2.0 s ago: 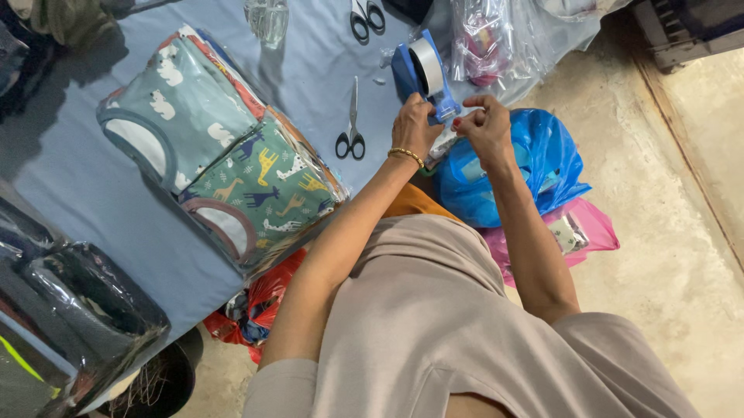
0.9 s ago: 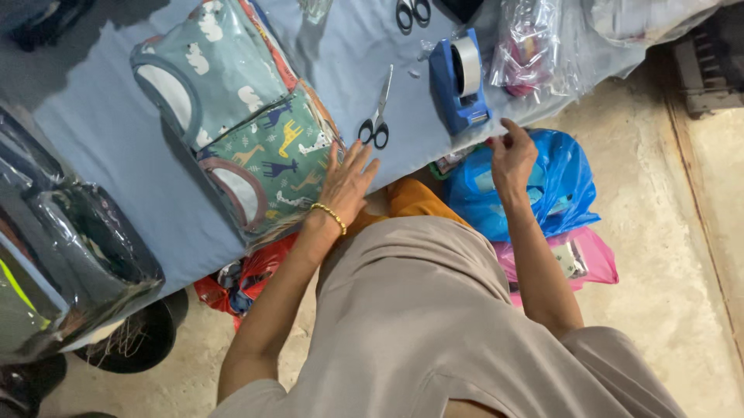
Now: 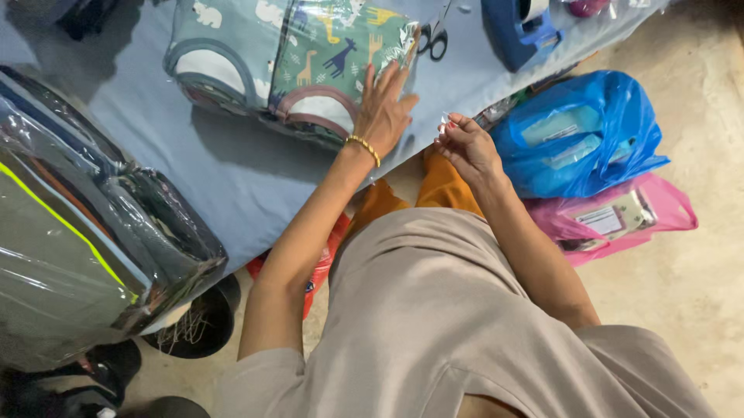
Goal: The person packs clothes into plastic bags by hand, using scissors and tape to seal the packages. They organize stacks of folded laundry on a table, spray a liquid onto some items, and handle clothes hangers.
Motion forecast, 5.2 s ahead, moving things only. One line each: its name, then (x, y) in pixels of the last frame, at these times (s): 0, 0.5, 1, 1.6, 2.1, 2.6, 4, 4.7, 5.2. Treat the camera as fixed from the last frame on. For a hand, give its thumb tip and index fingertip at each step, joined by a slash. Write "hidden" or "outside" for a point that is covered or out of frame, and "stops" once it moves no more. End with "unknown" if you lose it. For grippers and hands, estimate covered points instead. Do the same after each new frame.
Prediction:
plastic-wrapped pack of animal-print shirts: (291, 58) (311, 63) (314, 63) (314, 63) (323, 41) (349, 26) (337, 28) (353, 43) (357, 39)
black-handled scissors: (437, 30) (437, 30) (437, 30) (437, 30) (437, 30) (437, 30) outside (478, 101) (490, 96)
piece of clear tape: (443, 123) (431, 138) (409, 156) (401, 156) (400, 152) (440, 126) hidden hidden hidden
left hand: (407, 117)/(412, 101) (410, 168)/(392, 174) (399, 157)/(395, 161) (403, 155)/(402, 156) (401, 155)/(397, 158) (450, 134)/(444, 139) outside (450, 118)/(446, 104) (478, 77)/(481, 73)
right hand: (449, 126)/(450, 117) (438, 142)/(437, 134) (422, 154)/(423, 148) (408, 161)/(404, 157) (406, 155)/(400, 157) (449, 133)/(448, 135) (464, 118)/(459, 109) (490, 108)/(497, 102) (480, 115)/(487, 110)

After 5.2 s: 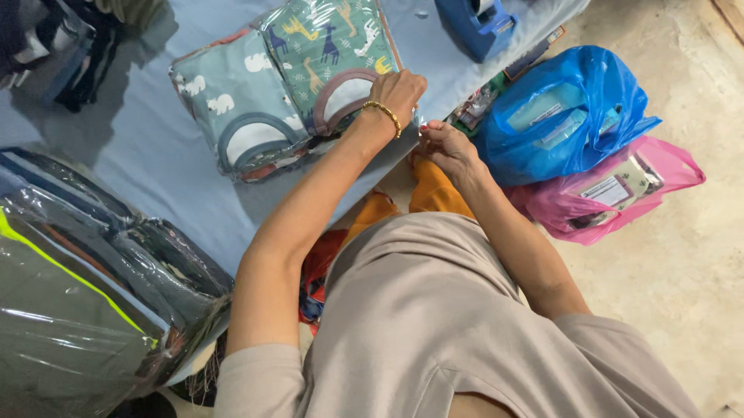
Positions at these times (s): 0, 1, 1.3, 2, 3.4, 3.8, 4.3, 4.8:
plastic-wrapped pack of animal-print shirts: (291, 84) (288, 84) (290, 83) (311, 86) (296, 61) (267, 96) (207, 146) (203, 146)
black-handled scissors: (417, 118) hidden hidden hidden (449, 8) stops
left hand: (409, 99)/(412, 94) (412, 92)/(420, 91) (414, 93)/(423, 90) (429, 88)/(432, 87) (344, 96)/(298, 73) (267, 126)/(220, 119) (193, 181)/(150, 184) (219, 181)/(164, 183)
right hand: (424, 132)/(430, 125) (396, 136)/(397, 132) (396, 136)/(396, 134) (384, 129)/(380, 128) outside (305, 58)/(332, 15) (252, 148)/(246, 102) (234, 163)/(226, 111)

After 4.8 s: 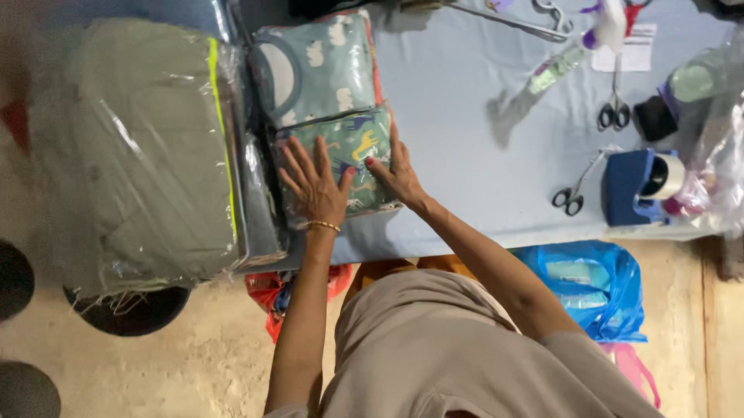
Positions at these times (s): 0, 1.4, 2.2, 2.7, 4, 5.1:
plastic-wrapped pack of animal-print shirts: (328, 118) (318, 99) stops
spray bottle with white and purple head: (575, 52) (614, 70) (606, 43) stops
gray hanger with purple tag: (517, 17) (517, 17) (472, 66) (482, 9) outside outside
left hand: (353, 168)/(317, 136) (618, 68)/(618, 49) (514, 110)/(525, 101) (491, 71)/(482, 56) outside outside
right hand: (370, 163)/(396, 124) (606, 66)/(633, 65) (534, 96)/(526, 95) (508, 77)/(509, 67) outside outside

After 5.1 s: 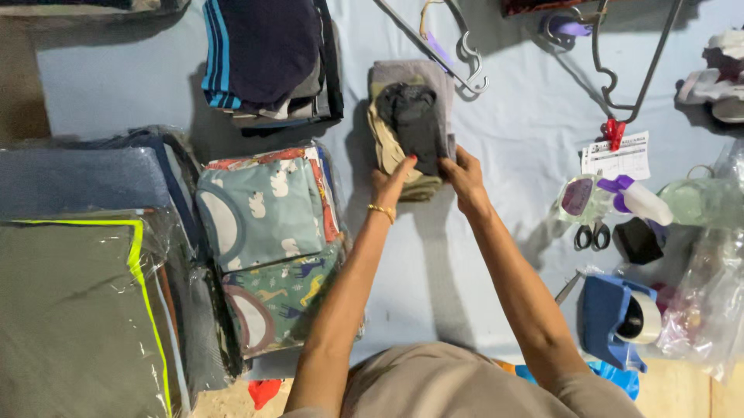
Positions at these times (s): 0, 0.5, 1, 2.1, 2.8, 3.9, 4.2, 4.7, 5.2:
spray bottle with white and purple head: (604, 197) (604, 197) (604, 197) (604, 197) (604, 197) (604, 197) (604, 197) (604, 197) (545, 224)
stack of folded khaki, gray and black clothes: (410, 125) (499, 166) (485, 178) (485, 178) (485, 178) (485, 178) (473, 193) (448, 201) (478, 236)
stack of folded dark clothes with blue-striped navy top: (270, 60) (270, 60) (270, 58) (386, 116) (379, 195) (392, 397) (396, 387) stops
left hand: (412, 156)/(394, 164) (476, 199)/(438, 181) (183, 102)/(182, 104) (318, 106)/(319, 111) (330, 247)/(327, 229) outside/(364, 404) (436, 399)/(427, 373) (427, 391)/(414, 358) (440, 415)/(431, 362)
right hand: (443, 160)/(437, 152) (522, 223)/(544, 205) (323, 104)/(328, 99) (397, 144)/(392, 138) (420, 226)/(408, 224) (486, 329)/(491, 316) (482, 298)/(475, 285) (492, 278)/(509, 267) (564, 275)/(582, 264)

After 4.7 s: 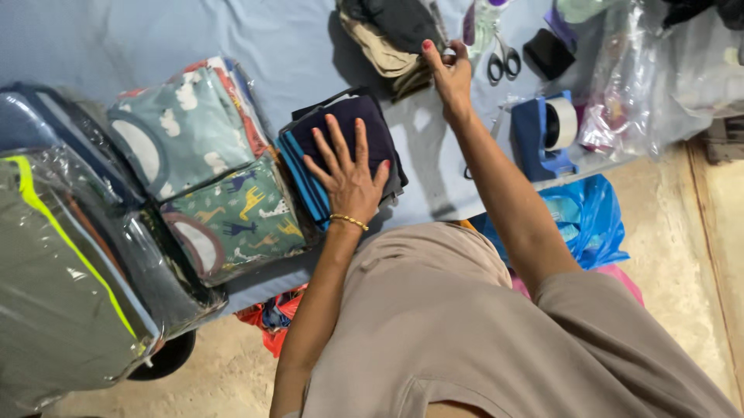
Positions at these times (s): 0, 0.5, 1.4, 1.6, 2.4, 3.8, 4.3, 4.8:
spray bottle with white and purple head: (484, 17) (500, 24) (452, 165) (447, 164) (454, 182) (442, 192) (448, 186) (454, 171)
stack of folded khaki, gray and black clothes: (393, 37) (430, 59) stops
stack of folded dark clothes with blue-striped navy top: (343, 157) (343, 157) (372, 162) (367, 161) (350, 145) (354, 150) (351, 148) (352, 142)
left hand: (388, 162)/(356, 118) (410, 186)/(377, 122) (355, 165)/(350, 149) (351, 168)/(347, 150) (358, 165)/(351, 160) (343, 167)/(340, 154) (363, 175)/(349, 158) (380, 199)/(360, 159)
right hand: (433, 50)/(453, 44) (502, 9)/outside (443, 200)/(436, 183) (441, 202)/(434, 186) (435, 215)/(430, 185) (424, 221)/(413, 207) (429, 215)/(420, 201) (435, 198)/(434, 169)

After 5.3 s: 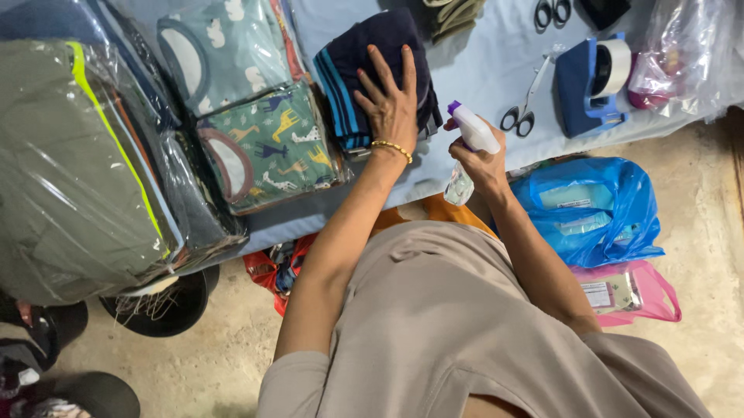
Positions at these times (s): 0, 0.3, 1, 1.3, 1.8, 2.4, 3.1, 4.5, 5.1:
spray bottle with white and purple head: (470, 145) (467, 145) (467, 138) (472, 139) (472, 149) (453, 154) (468, 150) (472, 138) (465, 148)
left hand: (400, 91)/(403, 40) (380, 90)/(400, 41) (418, 135)/(398, 67) (385, 117)/(383, 64) (411, 137)/(399, 74) (384, 100)/(376, 48) (383, 110)/(380, 55) (396, 123)/(405, 85) (386, 121)/(394, 60)
right hand: (452, 149)/(451, 118) (451, 147)/(447, 120) (449, 137)/(446, 106) (454, 137)/(453, 105) (454, 150)/(449, 118) (441, 159)/(432, 143) (453, 152)/(445, 132) (462, 136)/(456, 118) (451, 152)/(440, 136)

